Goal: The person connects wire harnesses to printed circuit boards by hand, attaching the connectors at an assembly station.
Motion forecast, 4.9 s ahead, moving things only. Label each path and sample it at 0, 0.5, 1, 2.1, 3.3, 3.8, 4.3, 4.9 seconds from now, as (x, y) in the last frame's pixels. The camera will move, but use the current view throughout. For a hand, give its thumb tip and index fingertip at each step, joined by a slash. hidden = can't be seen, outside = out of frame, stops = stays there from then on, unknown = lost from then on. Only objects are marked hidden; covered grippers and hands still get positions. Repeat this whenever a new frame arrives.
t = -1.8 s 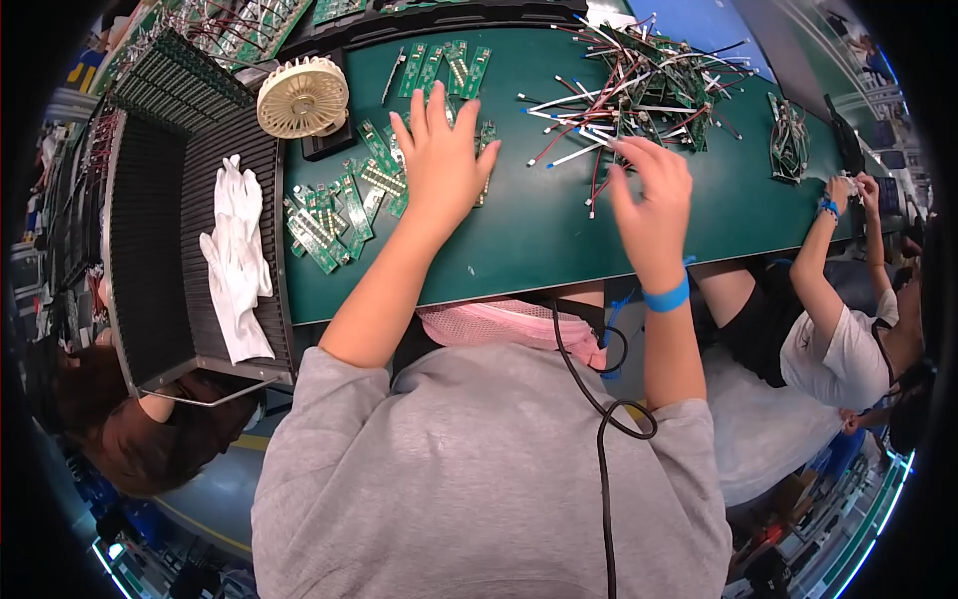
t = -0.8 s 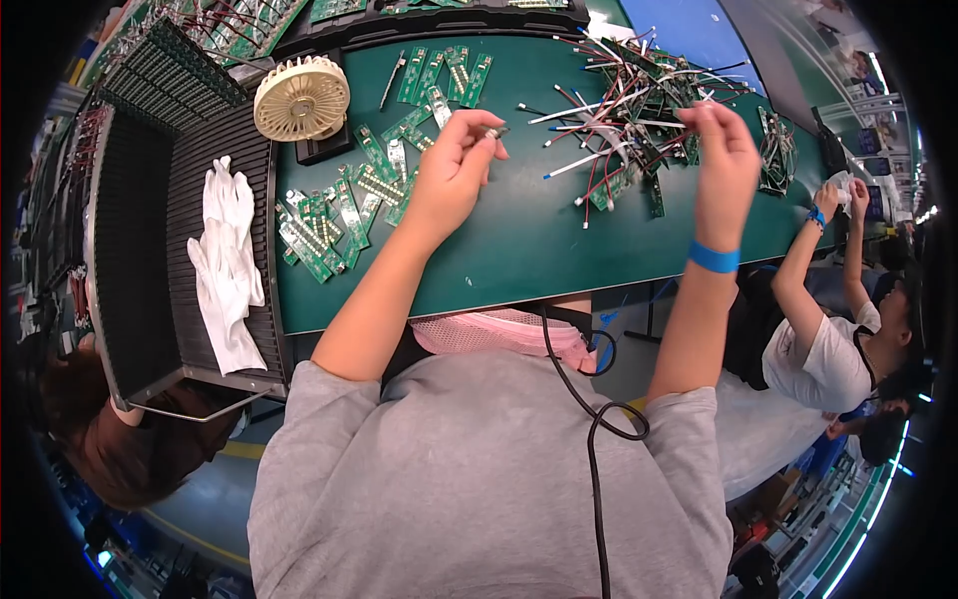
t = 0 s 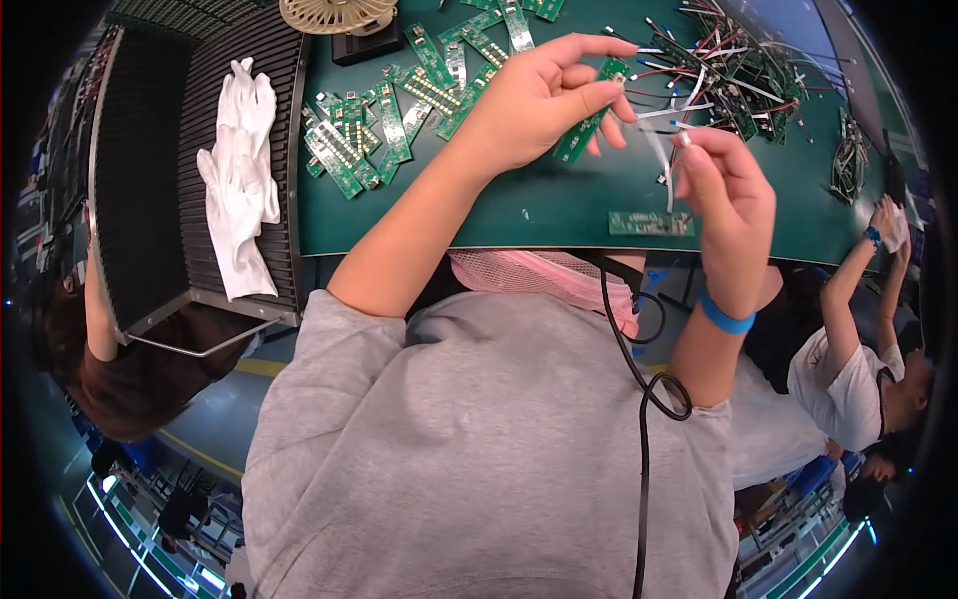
narrow green LED circuit board: (591, 111) (632, 117) (605, 179) (603, 162) (625, 142) stops
green circuit board with wire harness: (651, 225) (646, 174) hidden (676, 186) (637, 216) stops
left hand: (616, 90)/(624, 44) (620, 131)/(650, 86) (612, 160)/(624, 129) (633, 151)/(634, 127) (609, 91)/(613, 91) unknown
right hand: (693, 150)/(679, 138) (652, 127)/(653, 130) (636, 153)/(650, 161) (707, 138)/(698, 138) (653, 163)/(641, 169) (656, 165)/(640, 163) (649, 165)/(640, 170) (650, 160)/(645, 164)

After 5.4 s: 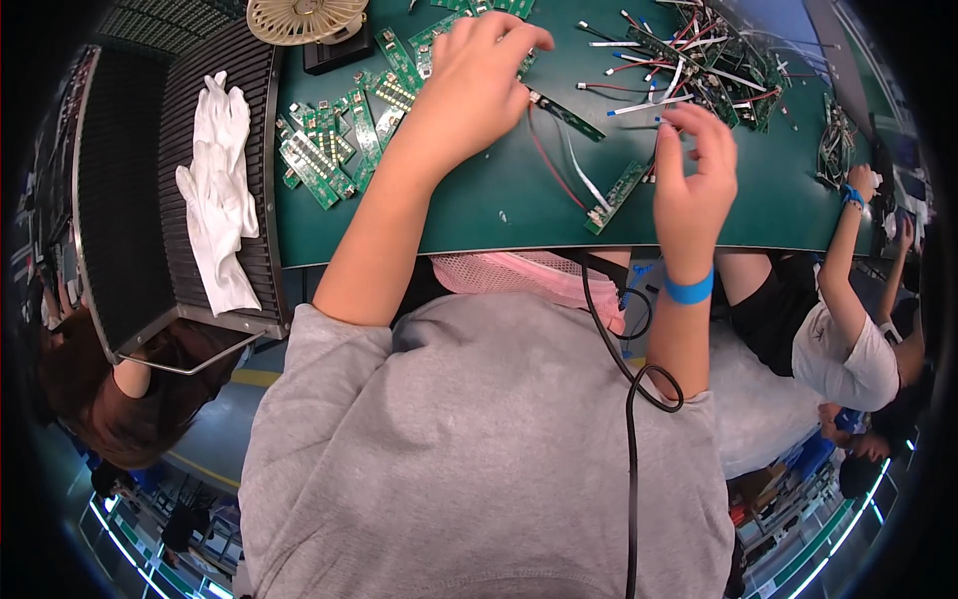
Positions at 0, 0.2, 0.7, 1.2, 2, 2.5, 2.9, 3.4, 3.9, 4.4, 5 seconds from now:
narrow green LED circuit board: hidden hidden hidden hidden (508, 122) (598, 114) (598, 116) (614, 129) (600, 174) (594, 198) (593, 177)
green circuit board with wire harness: hidden hidden hidden hidden (684, 196) (638, 204) (659, 190) (683, 173) (704, 158) (693, 160) (682, 201)
left hand: (526, 75)/(543, 44) (523, 57)/(535, 27) (498, 24)/(505, 14) (459, 13)/(456, 1) (535, 76)/(562, 50) (603, 139)/(631, 123) (604, 144)/(632, 115) (597, 150)/(628, 118) (595, 155)/(616, 113) (590, 170)/(596, 135) (606, 155)/(603, 129)
right hand: (668, 129)/(671, 117) (712, 71)/(716, 46) outside unknown

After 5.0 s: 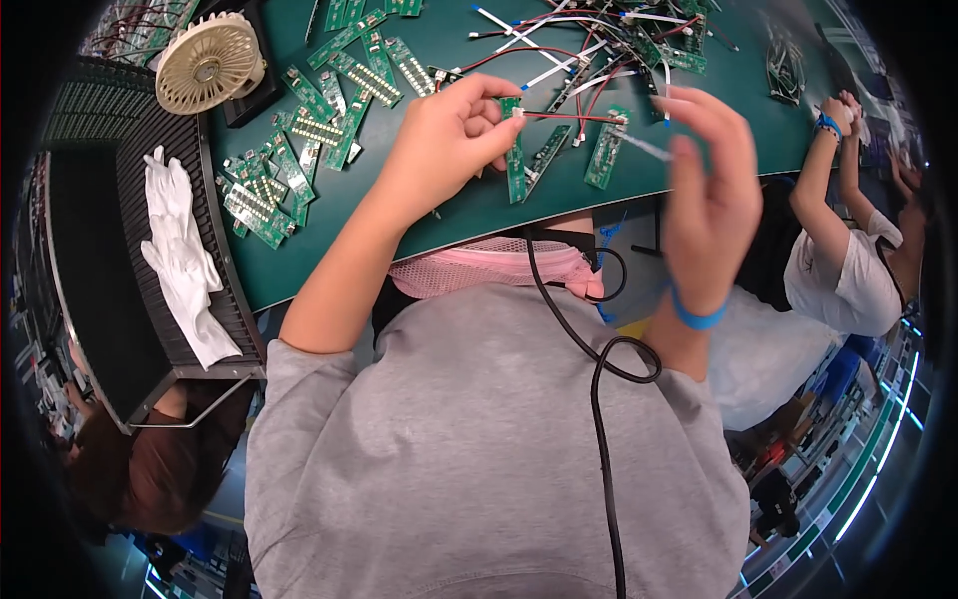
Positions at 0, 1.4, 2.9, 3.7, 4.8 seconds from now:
left hand: (521, 126)/(514, 101) (524, 116)/(522, 98) (510, 107)/(509, 89) (509, 109)/(508, 91) unknown
right hand: (683, 139)/(670, 104) (608, 166)/(596, 147) (706, 215)/(687, 200) (673, 205)/(663, 186) (712, 241)/(724, 222)

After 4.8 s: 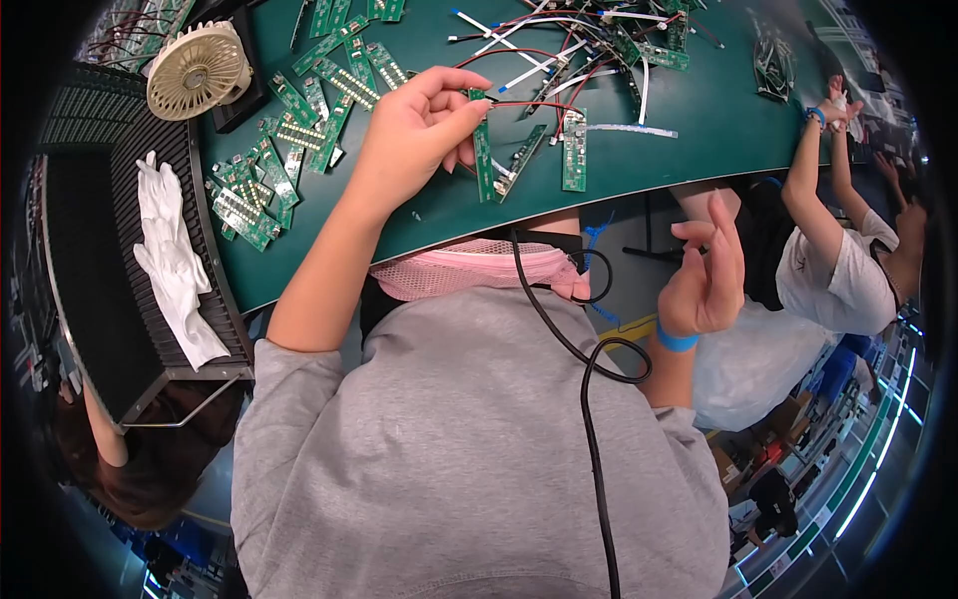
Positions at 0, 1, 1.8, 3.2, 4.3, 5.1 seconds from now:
narrow green LED circuit board: hidden (469, 152) (474, 156) (490, 148) (510, 120) (515, 123)
green circuit board with wire harness: (573, 150) (573, 150) (573, 150) (574, 160) (562, 90) (558, 90)
right hand: (695, 240)/(706, 220) (652, 195)/(660, 184) (642, 182)/(647, 180) (612, 121)/(599, 106) (528, 123)/(526, 132) (533, 121)/(529, 132)

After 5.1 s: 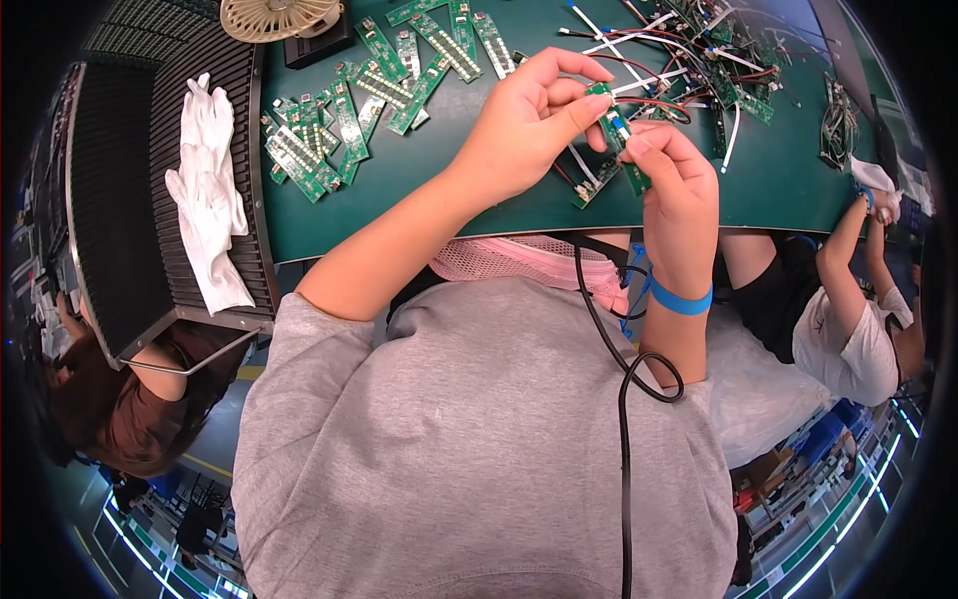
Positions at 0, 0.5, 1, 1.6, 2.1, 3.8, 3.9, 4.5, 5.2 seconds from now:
narrow green LED circuit board: (620, 136) (619, 137) (621, 138) (619, 136) (618, 135) (610, 116) (583, 120) (557, 109) (557, 109)
green circuit board with wire harness: (660, 114) (660, 113) (660, 113) (657, 113) (656, 112) hidden hidden (632, 167) (632, 167)
green circuit board with wire harness: hidden hidden hidden hidden hidden hidden hidden (736, 94) (806, 88)
left hand: (606, 107)/(605, 83) (607, 109)/(605, 86) (606, 110)/(605, 87) (605, 103)/(608, 78) (606, 102)/(607, 76) (542, 52)/(539, 23) (536, 44)/(532, 15) (502, 36)/outside (512, 5)/outside
right hand: (638, 140)/(630, 149) (636, 140)/(632, 151) (638, 142)/(631, 150) (640, 142)/(633, 150) (639, 139)/(632, 148) (643, 172)/(636, 143) (627, 173)/(622, 140) (763, 93)/(768, 65) unknown

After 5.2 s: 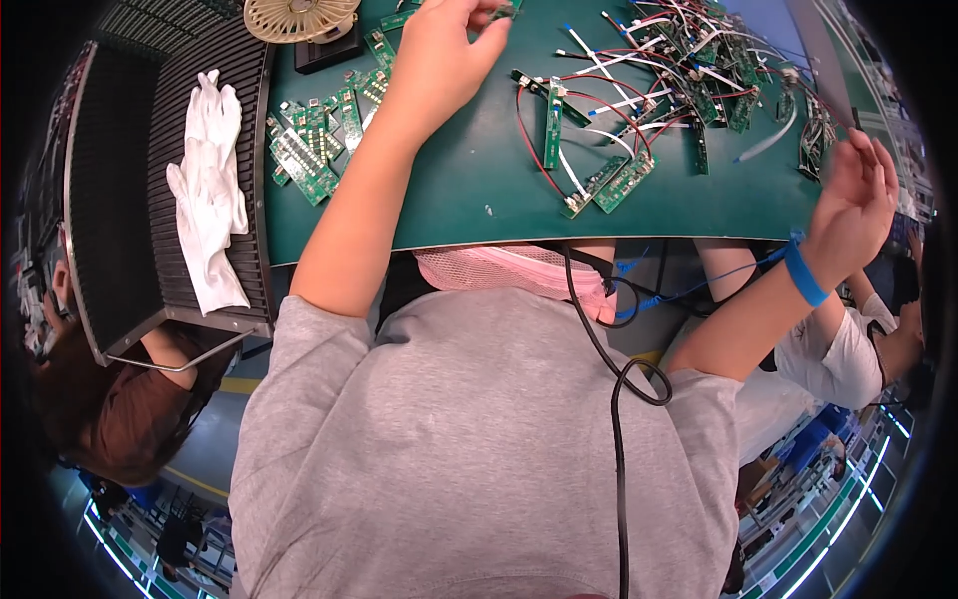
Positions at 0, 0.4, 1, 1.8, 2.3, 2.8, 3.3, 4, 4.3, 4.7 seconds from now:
narrow green LED circuit board: (504, 12) (534, 104) (573, 84) (588, 118) (586, 183) (553, 136) (562, 136) (560, 129) (571, 130) (571, 140)
green circuit board with wire harness: (784, 103) (571, 163) (614, 219) (620, 221) (619, 205) (612, 225) (613, 198) (605, 218) stops
left hand: (515, 26)/outside (560, 44)/(587, 35) (583, 105)/(619, 65) (583, 135)/(607, 99) (585, 159)/(588, 122) (576, 116)/(570, 93) (584, 113)/(580, 91) (569, 113)/(573, 80) stops
right hand: (878, 170)/(872, 133) (683, 115)/(676, 98) (607, 96)/(591, 103) (604, 118)/(601, 149) (605, 134)/(605, 161) (613, 179)/(615, 137) (589, 193)/(605, 149) (635, 165)/(627, 152) (617, 179)/(604, 165) (620, 167)/(611, 167)

